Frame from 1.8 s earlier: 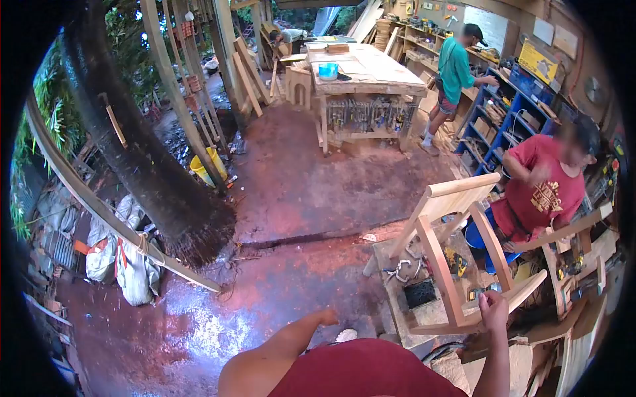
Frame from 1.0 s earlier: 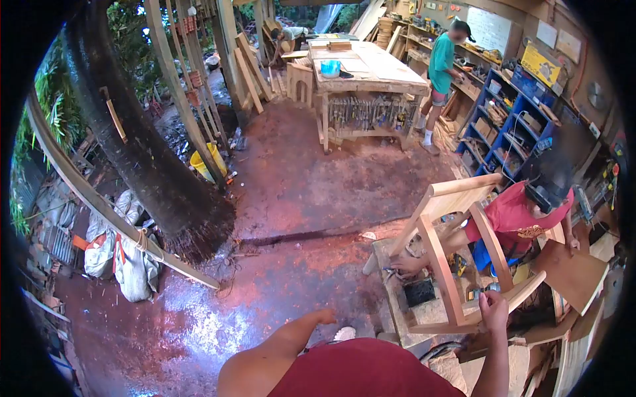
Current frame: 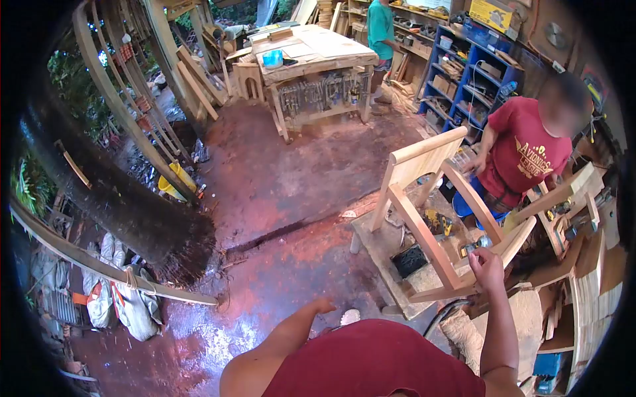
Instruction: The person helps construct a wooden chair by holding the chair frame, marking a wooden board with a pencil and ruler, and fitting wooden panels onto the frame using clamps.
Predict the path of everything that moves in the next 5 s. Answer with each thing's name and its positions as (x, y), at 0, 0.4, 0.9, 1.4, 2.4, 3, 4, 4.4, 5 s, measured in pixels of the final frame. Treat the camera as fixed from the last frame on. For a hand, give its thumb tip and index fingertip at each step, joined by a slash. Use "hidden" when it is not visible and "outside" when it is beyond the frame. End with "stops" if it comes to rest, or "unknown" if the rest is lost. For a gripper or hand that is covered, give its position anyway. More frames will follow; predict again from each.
left hand: (335, 308)/(334, 298) (343, 302)/(341, 295) (340, 303)/(342, 300) (350, 297)/(347, 291) (374, 319)/(365, 312) (344, 310)/(339, 303) (391, 305)/(382, 312) (382, 308)/(376, 314) (358, 308)/(361, 301)
right hand: (471, 255)/(475, 254) (472, 253)/(475, 253) (478, 252)/(479, 257) (483, 252)/(480, 253) (495, 276)/(491, 280) (491, 268)/(486, 272) (501, 275)/(496, 279) (500, 274)/(494, 277) (494, 267)/(487, 268)

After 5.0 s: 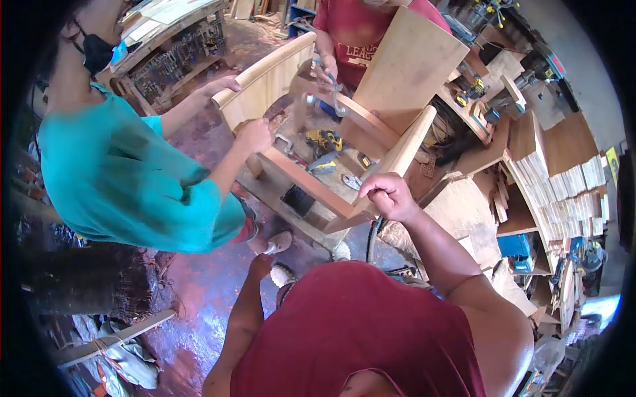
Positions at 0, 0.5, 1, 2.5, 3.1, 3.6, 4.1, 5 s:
left hand: (272, 264)/(272, 256) (286, 252)/(285, 253) (316, 245)/(314, 245) unknown
right hand: (376, 191)/(365, 196) (384, 197)/(373, 200) (394, 201)/(391, 208) (351, 199)/(354, 196) (352, 193)/(356, 192) (350, 195)/(353, 191) (351, 195)/(355, 192) (367, 210)/(366, 203)

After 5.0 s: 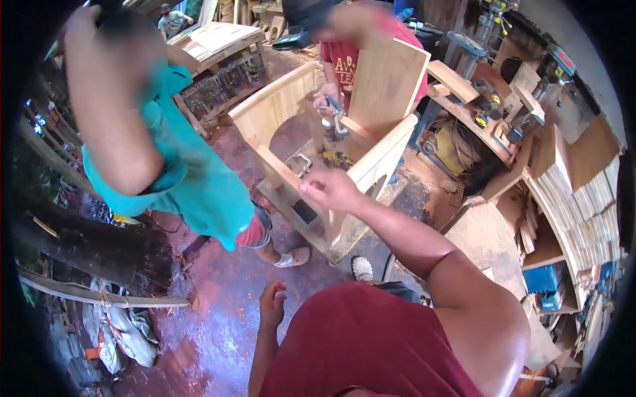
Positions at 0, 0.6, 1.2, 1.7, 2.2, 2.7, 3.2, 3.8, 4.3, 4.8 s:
wide curved wooden board: (386, 87) (386, 87) (386, 87) (386, 87) (386, 87) (386, 87) (386, 87) (388, 83) (376, 85) (373, 80)
left hand: (281, 288)/(282, 279) (356, 183)/(343, 174) (358, 171)/(348, 161) (356, 171)/(345, 163) (355, 170)/(346, 162) (357, 170)/(347, 163) (356, 170)/(348, 163) (355, 171)/(347, 164) (353, 173)/(345, 165) (356, 188)/(347, 175)
right hand: (304, 187)/(309, 184) (387, 168)/(383, 167) (411, 126)/(405, 134) (418, 110)/(415, 119) (416, 110)/(413, 119) (417, 112)/(413, 120) (418, 110)/(413, 118) (415, 98)/(417, 91) (396, 63)/(416, 58) (399, 50)/(415, 51)

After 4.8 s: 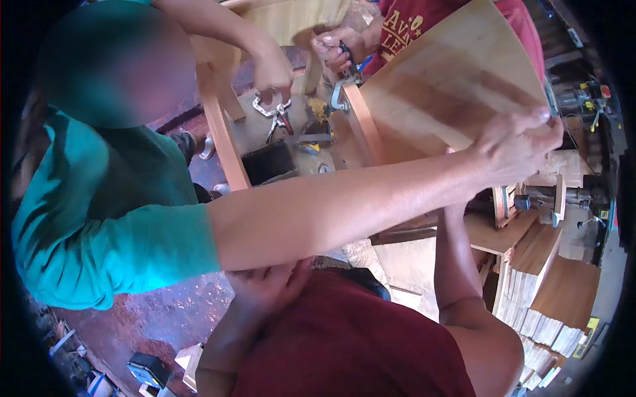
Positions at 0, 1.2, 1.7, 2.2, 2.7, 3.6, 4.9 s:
wide curved wooden board: (447, 89) (441, 108) stops
left hand: (301, 261)/(294, 243) (193, 261)/(193, 252) (191, 257)/(192, 249) (194, 259)/(194, 253) (201, 252)/(202, 247) (241, 310)/(241, 305) (267, 297)/(267, 288)
right hand: (546, 103)/(554, 120) (332, 297)/(347, 291) (306, 302)/(324, 295) (307, 308)/(319, 304) (311, 306)/(321, 300) (353, 281)/(360, 276) (368, 284)/(371, 280)

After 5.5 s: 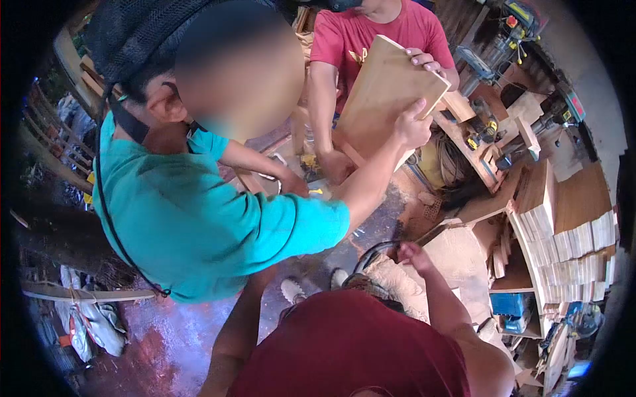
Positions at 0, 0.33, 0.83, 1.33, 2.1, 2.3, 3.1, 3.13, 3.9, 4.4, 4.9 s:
left hand: (277, 251)/(275, 244) (282, 241)/(280, 235) (288, 300)/(287, 294) (266, 299)/(268, 292) (271, 276)/(272, 270) (335, 222)/(341, 223) (287, 313)/(284, 310) (286, 314)/(282, 311) (301, 301)/(300, 299) (286, 304)/(285, 302) (254, 306)/(254, 303)
right hand: (405, 244)/(402, 244) (373, 131)/(369, 129) (327, 140)/(324, 147) (342, 132)/(341, 136) (405, 314)/(407, 319) (404, 308)/(406, 312) (415, 269)/(415, 273) (415, 270)/(415, 273) (423, 280)/(422, 283) (417, 276)/(416, 277) (391, 309)/(390, 311)

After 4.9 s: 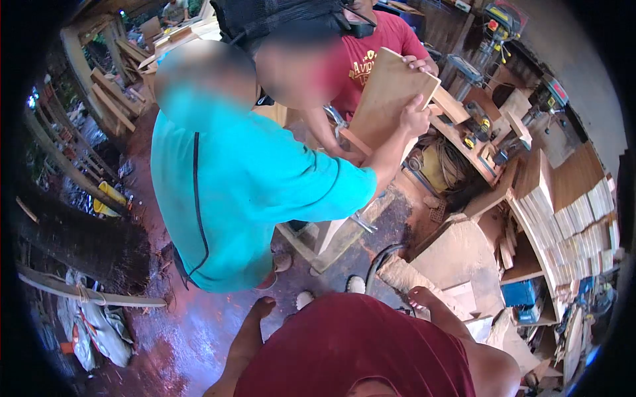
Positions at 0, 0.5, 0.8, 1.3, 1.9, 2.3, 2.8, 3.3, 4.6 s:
left hand: (275, 301)/(274, 299) (271, 295)/(271, 294) (269, 298)/(268, 297) (266, 302)/(267, 301) (269, 292)/(269, 292) (266, 297)/(267, 295) (263, 307)/(261, 307) (264, 310)/(265, 306) (265, 300)/(264, 296)
right hand: (409, 292)/(409, 295) (399, 309)/(398, 314) (396, 310)/(394, 315) (397, 296)/(398, 301) (394, 258)/(394, 260) (393, 281)/(394, 284) (391, 307)/(391, 308) (390, 306)/(391, 306) (393, 299)/(395, 300)

